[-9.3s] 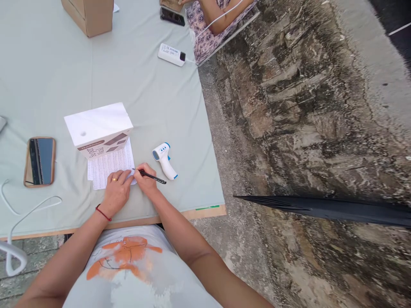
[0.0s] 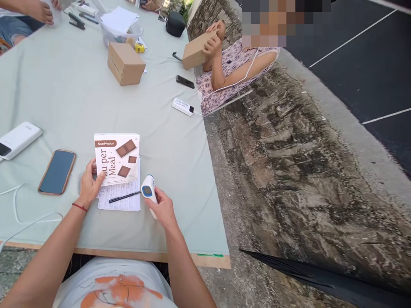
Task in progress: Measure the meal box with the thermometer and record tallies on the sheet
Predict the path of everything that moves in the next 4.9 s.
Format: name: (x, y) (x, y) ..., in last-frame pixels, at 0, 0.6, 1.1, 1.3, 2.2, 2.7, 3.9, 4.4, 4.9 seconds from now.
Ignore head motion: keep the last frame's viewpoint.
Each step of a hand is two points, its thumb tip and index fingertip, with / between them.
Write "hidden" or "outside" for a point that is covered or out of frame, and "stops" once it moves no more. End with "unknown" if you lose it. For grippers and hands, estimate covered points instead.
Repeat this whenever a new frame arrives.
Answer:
white Super Meal box: (117, 158) (118, 158) (118, 158) (118, 157) (118, 158) hidden (102, 153) (104, 149) (104, 147)
black pen: (125, 197) (125, 197) (125, 197) (125, 197) (125, 197) (125, 197) (151, 195) (159, 215) (164, 206)
white and blue infrared thermometer: (150, 192) (128, 189) (129, 190) (129, 189) (133, 191) (159, 191) (167, 194) stops
right hand: (146, 198)/(148, 189) (121, 195)/(123, 188) (122, 195)/(127, 183) (122, 195)/(127, 183) (125, 196)/(131, 182) (152, 193)/(159, 182) (144, 195)/(142, 195) (145, 193)/(144, 191) (142, 191)/(142, 189)

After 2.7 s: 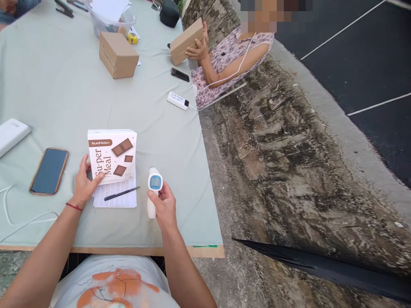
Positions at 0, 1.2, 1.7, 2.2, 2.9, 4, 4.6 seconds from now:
black pen: (121, 193) (146, 189) (153, 203) (156, 194) (151, 194) stops
white and blue infrared thermometer: (154, 187) (163, 190) stops
right hand: (148, 190)/(154, 178) (140, 191)/(138, 192) (140, 190)/(140, 187) (138, 188)/(137, 186) (135, 189)/(134, 189) stops

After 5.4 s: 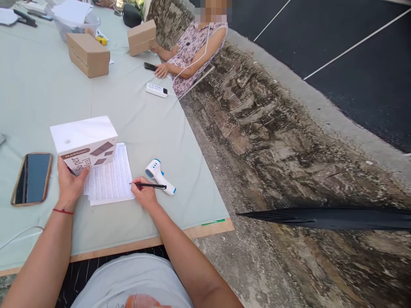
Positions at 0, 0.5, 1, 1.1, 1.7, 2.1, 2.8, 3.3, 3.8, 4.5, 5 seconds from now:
white Super Meal box: (85, 144) (86, 144) (86, 144) (85, 144) (85, 144) (85, 144) (85, 144) (85, 143) (85, 143) (89, 142) (97, 148)
black pen: (149, 185) (152, 185) (150, 184) (149, 184) (149, 184) (150, 184) (150, 184) (150, 184) (150, 184) (159, 176) (132, 175)
left hand: (89, 168)/(72, 153) (89, 168)/(72, 153) (89, 167)/(73, 152) (89, 167)/(73, 152) (88, 168)/(72, 152) (88, 168)/(72, 152) (88, 168)/(73, 153) (88, 167)/(72, 152) (88, 167)/(72, 153) (92, 167)/(64, 149) (88, 164)/(72, 154)
right hand: (133, 186)/(133, 186) (135, 184)/(134, 185) (134, 185)/(134, 185) (134, 184)/(134, 185) (134, 184)/(133, 184) (133, 184)/(133, 184) (134, 184)/(133, 185) (133, 185)/(133, 185) (134, 184)/(134, 185) (141, 178)/(138, 180) (136, 182)/(135, 173)

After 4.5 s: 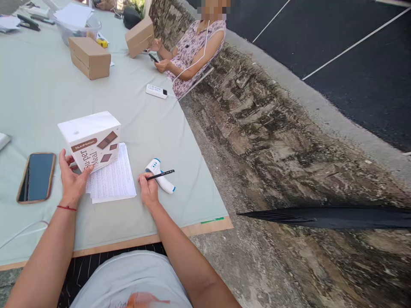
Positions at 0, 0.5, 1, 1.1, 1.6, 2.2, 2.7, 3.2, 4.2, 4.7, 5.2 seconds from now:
white Super Meal box: (91, 142) (98, 148) (99, 148) (99, 148) (101, 149) (104, 152) (103, 152) (102, 151) (101, 153) (86, 142) (97, 145)
black pen: (159, 175) (132, 174) (123, 179) (123, 179) (123, 179) (123, 179) (123, 179) (123, 179) (123, 179) (123, 179) (127, 171)
white and blue infrared thermometer: (159, 175) (159, 175) (154, 170) (154, 170) (130, 174) (115, 182) (113, 182) (112, 182) (146, 169) (159, 169) (160, 175)
left hand: (94, 166)/(67, 149) (90, 164)/(74, 153) (93, 163)/(83, 151) (93, 163)/(83, 151) (93, 164)/(85, 151) (94, 166)/(87, 152) (93, 166)/(85, 152) (93, 166)/(85, 152) (91, 166)/(82, 150) (87, 165)/(67, 146) (94, 169)/(68, 147)
right hand: (141, 176)/(138, 179) (136, 180)/(135, 173) (149, 176)/(155, 165) (151, 177)/(159, 168) (126, 181)/(125, 178) (109, 186)/(110, 176) (107, 189)/(110, 173) (107, 189)/(108, 176) (143, 178)/(146, 164) (145, 177)/(145, 171) (133, 182)/(134, 184)

